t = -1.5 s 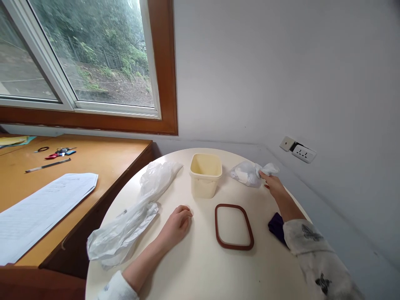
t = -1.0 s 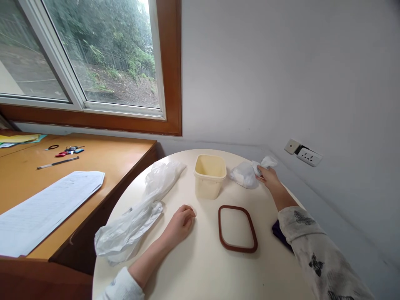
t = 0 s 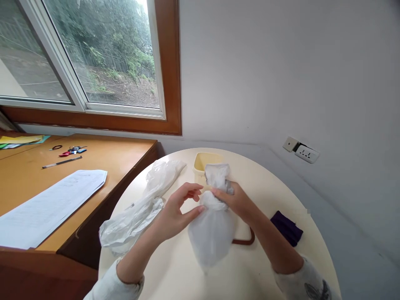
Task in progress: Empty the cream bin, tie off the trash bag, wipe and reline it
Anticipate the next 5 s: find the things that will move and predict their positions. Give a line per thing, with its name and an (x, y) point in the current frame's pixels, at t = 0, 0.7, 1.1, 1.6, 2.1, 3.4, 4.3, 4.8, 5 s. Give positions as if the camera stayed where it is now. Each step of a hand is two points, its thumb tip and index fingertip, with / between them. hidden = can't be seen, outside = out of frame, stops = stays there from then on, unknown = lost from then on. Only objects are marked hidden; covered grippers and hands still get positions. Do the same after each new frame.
white plastic trash bag with paper scraps: (212, 227) (200, 216) (206, 212) (199, 208) (207, 214) (200, 203) (201, 202) (200, 204) (200, 207)
left hand: (201, 204)/(203, 190) (204, 186)/(201, 191) (202, 184)/(204, 184) (202, 184)/(203, 185) (209, 183)/(210, 183) (205, 177)/(204, 179) (202, 170)/(202, 174) (192, 173)/(194, 172) (195, 175)/(196, 176)
right hand: (212, 188)/(210, 189) (207, 194)/(208, 187) (211, 182)/(209, 179) (212, 182)/(214, 179) (215, 180)/(214, 177) (215, 180)/(217, 179) (213, 187)/(216, 177) (216, 183)/(214, 173) (212, 183)/(208, 180)

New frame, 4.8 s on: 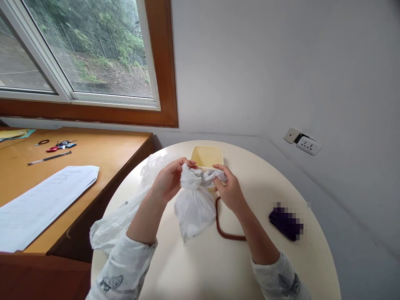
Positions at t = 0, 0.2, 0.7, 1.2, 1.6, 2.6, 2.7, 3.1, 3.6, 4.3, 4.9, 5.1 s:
white plastic trash bag with paper scraps: (196, 205) (196, 208) (200, 205) (191, 208) (197, 208) (200, 147) (199, 151) (200, 157) (200, 160) (201, 165) (202, 167) (203, 161)
small cream plastic bin: (207, 159) (207, 159) (207, 159) (207, 159) (207, 159) (207, 159) (207, 159) (207, 159) (203, 181) (202, 185) stops
left hand: (187, 170)/(188, 169) (190, 172)/(191, 174) (209, 190)/(212, 193) (191, 168)/(190, 171) (186, 159)/(184, 164) (190, 163)/(191, 153) (191, 165)/(193, 156) (194, 164)/(193, 156) (196, 167)/(195, 163) (193, 167)/(190, 170) stops
right hand: (214, 179)/(212, 169) (210, 180)/(205, 176) (236, 171)/(235, 163) (193, 201)/(191, 193) (196, 193)/(205, 201) (206, 128)/(203, 131) (204, 135)/(199, 137) (202, 149)/(202, 152) unknown

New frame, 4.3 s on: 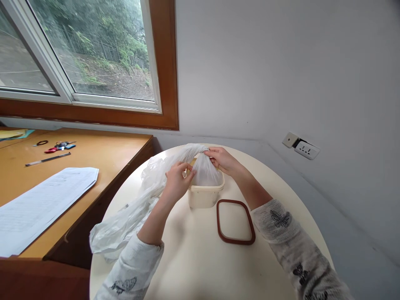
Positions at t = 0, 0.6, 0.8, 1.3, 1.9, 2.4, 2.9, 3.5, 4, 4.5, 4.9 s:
white plastic trash bag with paper scraps: (204, 168) (205, 171) (206, 164) (212, 165) (212, 158) (218, 159) (214, 159) (197, 162) (194, 174) (212, 204) (221, 201)
small cream plastic bin: (206, 188) (205, 190) (205, 190) (204, 191) (202, 193) (196, 194) stops
left hand: (196, 170)/(193, 173) (198, 167)/(194, 172) (196, 169)/(194, 174) (192, 165)/(189, 170) (198, 173)/(191, 179) (186, 165)/(185, 171) (197, 166)/(195, 155) (177, 159)/(173, 152) (165, 162)/(151, 148) (157, 269)/(165, 249) (201, 216)/(193, 192)
right hand: (203, 153)/(207, 158) (208, 157)/(201, 154) (218, 143)/(217, 142) (221, 141)/(223, 143) (229, 134)/(234, 131) (250, 132)/(247, 129) (221, 143)/(215, 142) (231, 136)/(232, 135) (237, 178)/(234, 172) (250, 174)/(243, 172) (236, 184)/(232, 167)

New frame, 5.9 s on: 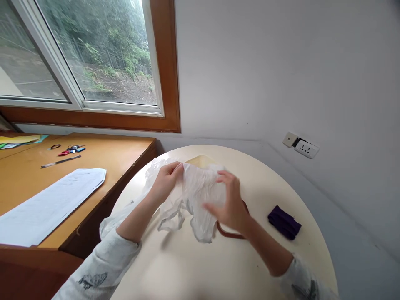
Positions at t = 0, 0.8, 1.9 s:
white plastic trash bag with paper scraps: (199, 196) (212, 196) (194, 191)
left hand: (185, 165)/(186, 174) (201, 191)/(200, 173) unknown
right hand: (205, 201)/(214, 182) (221, 167)/(217, 167) (213, 186)/(203, 186)

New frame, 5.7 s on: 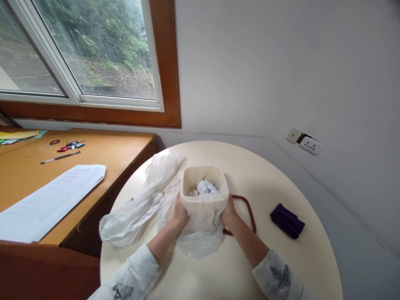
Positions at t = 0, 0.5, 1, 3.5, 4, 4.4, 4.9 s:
white plastic trash bag with paper scraps: (202, 210) (204, 212) (204, 214) (206, 217) (205, 214) stops
brown square bin rim: (239, 216) (239, 216) (239, 216) (239, 216) (239, 216) (242, 219) (277, 226)
left hand: (188, 188)/(194, 186) (195, 210)/(186, 189) (203, 216)/(196, 191) (203, 210)/(178, 176) (202, 217)/(191, 187) (198, 218)/(193, 193) (198, 218)/(192, 189)
right hand: (222, 183)/(206, 183) (223, 183)/(214, 177) (226, 191)/(221, 181) (222, 194)/(226, 167) (226, 211)/(234, 180) (246, 247)/(242, 241) (297, 252)/(291, 247)

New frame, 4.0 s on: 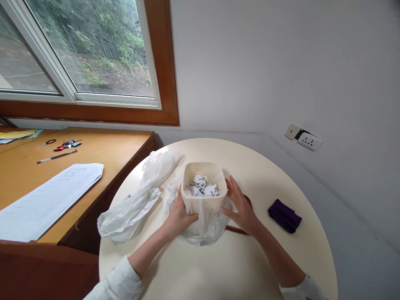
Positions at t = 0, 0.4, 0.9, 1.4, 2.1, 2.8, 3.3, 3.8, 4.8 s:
brown square bin rim: (238, 215) (239, 215) (273, 222) (266, 190) (202, 175) (204, 177) (203, 176) (203, 175) (231, 153)
left hand: (200, 214)/(188, 184) (195, 215)/(190, 190) (196, 215)/(189, 186) (195, 214)/(188, 184) (182, 179)/(184, 163) (188, 184)/(190, 168) (187, 180)/(189, 165) (187, 174)/(191, 163) (187, 171)/(191, 162)
right hand: (222, 207)/(231, 177) (243, 242)/(239, 237) (293, 245)/(287, 242) (284, 218)/(279, 213) (213, 194)/(210, 195) (214, 197)/(208, 192) (219, 188)/(217, 170) (218, 180)/(216, 164) (248, 155)/(251, 142)

